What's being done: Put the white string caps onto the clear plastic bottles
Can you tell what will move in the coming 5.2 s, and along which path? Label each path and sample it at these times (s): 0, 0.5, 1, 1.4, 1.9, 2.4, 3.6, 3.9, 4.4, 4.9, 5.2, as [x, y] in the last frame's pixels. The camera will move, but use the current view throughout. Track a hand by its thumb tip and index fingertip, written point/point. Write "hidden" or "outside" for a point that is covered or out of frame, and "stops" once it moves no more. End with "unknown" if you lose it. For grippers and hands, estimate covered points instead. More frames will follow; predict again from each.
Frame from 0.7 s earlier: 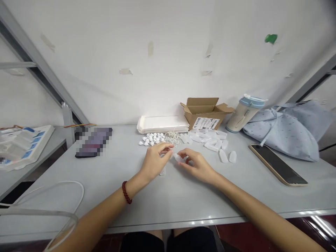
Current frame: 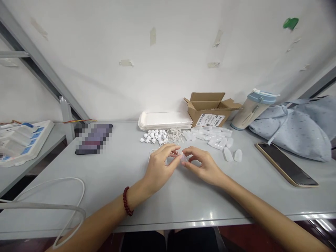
clear plastic bottle: [183, 157] [183, 154] [184, 152] [185, 153] [184, 154] [184, 155] [185, 156] [186, 161] [173, 159] [170, 162] [170, 162]
left hand: [180, 156]/[182, 149] [181, 156]/[184, 150] [177, 154]/[182, 152] [178, 157]/[184, 157] [176, 157]/[182, 154] [182, 162]/[184, 153] [188, 168]/[185, 156] [187, 169]/[188, 161] [172, 164]/[173, 155] [169, 168]/[172, 157] [167, 173]/[168, 157]
right hand: [184, 162]/[180, 156] [185, 160]/[181, 149] [186, 158]/[183, 150] [185, 159]/[186, 152] [185, 159]/[187, 154] [185, 158]/[187, 153] [184, 159]/[187, 155] [183, 159]/[185, 156] [180, 167]/[173, 157] [179, 170]/[173, 164] [176, 172]/[173, 164]

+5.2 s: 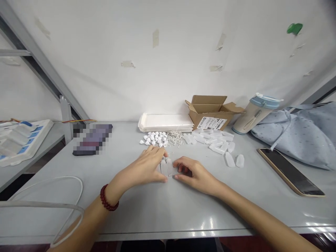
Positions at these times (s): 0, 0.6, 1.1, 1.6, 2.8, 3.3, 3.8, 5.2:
left hand: [165, 177]/[168, 161] [159, 177]/[162, 155] [149, 178]/[147, 157] [150, 179]/[148, 163] [156, 182]/[152, 164] [155, 181]/[151, 165] [154, 181]/[152, 164] [164, 144]/[164, 144]
right hand: [175, 177]/[173, 169] [175, 177]/[173, 170] [175, 179]/[173, 170] [175, 179]/[173, 172] [175, 178]/[173, 172] [175, 178]/[173, 172] [175, 178]/[172, 172] [192, 139]/[189, 138]

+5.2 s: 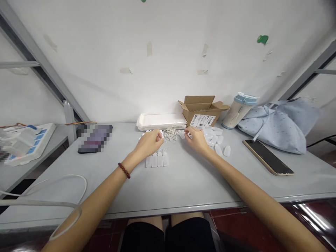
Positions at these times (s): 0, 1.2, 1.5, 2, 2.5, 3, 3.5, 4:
clear plastic bottle: hidden hidden [182, 133] [182, 137] [178, 134] [171, 139] stops
white string cap: hidden hidden [147, 133] [154, 137] [162, 132] [165, 134] [166, 136] [169, 135]
left hand: [161, 139]/[161, 139] [165, 125]/[164, 129] [158, 129]/[157, 131] [161, 133]/[163, 135] [164, 133]/[163, 133] [165, 136]/[166, 135] [164, 137]/[168, 138] [166, 138]/[171, 136]
right hand: [186, 134]/[183, 134] [184, 137]/[180, 138] [186, 138]/[182, 141] [186, 139]/[182, 138] [181, 135]/[181, 134] [175, 142]/[174, 140] [173, 146]/[173, 140] [174, 146]/[173, 137]

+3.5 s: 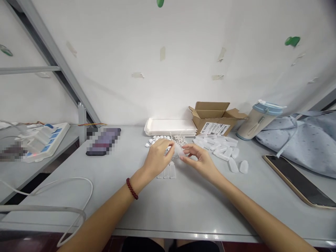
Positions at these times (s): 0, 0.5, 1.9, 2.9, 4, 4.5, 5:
clear plastic bottle: [179, 151] [180, 150] [185, 152] [184, 155] [178, 166] stops
white string cap: [174, 144] [178, 144] [184, 145] hidden hidden hidden hidden
left hand: [172, 145]/[176, 146] [174, 147]/[180, 145] [181, 153]/[187, 149] [183, 159]/[186, 150] [180, 176]/[181, 164] [180, 177]/[181, 166] [179, 177]/[183, 163]
right hand: [181, 156]/[181, 148] [182, 156]/[182, 146] [185, 154]/[179, 146] [185, 155]/[186, 148] [183, 164]/[184, 170] [184, 166]/[182, 169] [183, 166]/[179, 165]

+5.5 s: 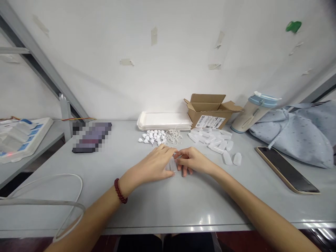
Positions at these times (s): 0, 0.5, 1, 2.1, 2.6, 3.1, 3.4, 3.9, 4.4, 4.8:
clear plastic bottle: hidden hidden [193, 135] [192, 135] [191, 135] [187, 139] [184, 140] [184, 138] stops
left hand: [173, 172]/[180, 159] [171, 171]/[179, 161] [176, 147]/[176, 150] [169, 130]/[179, 135] [158, 124]/[173, 130] [159, 125]/[172, 128] [159, 125]/[173, 130] [155, 123]/[175, 132] [159, 124]/[177, 135] [160, 126]/[176, 134]
right hand: [178, 162]/[173, 162] [179, 163]/[174, 162] [189, 147]/[185, 148] [194, 143]/[189, 140] [193, 139]/[188, 139] [188, 142]/[186, 143] [187, 142]/[186, 143] [184, 143]/[185, 130] [184, 142]/[183, 130] [185, 141]/[183, 133]

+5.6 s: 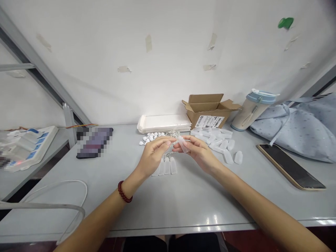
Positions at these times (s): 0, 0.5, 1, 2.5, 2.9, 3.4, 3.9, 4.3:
clear plastic bottle: [183, 144] [182, 146] [182, 148] [180, 162] stops
left hand: [171, 141]/[180, 141] [181, 154]/[183, 139] [179, 154]/[181, 140] [179, 171]/[183, 159] stops
right hand: [183, 141]/[180, 139] [183, 143]/[179, 141] [182, 144]/[177, 142] [183, 156]/[187, 163] stops

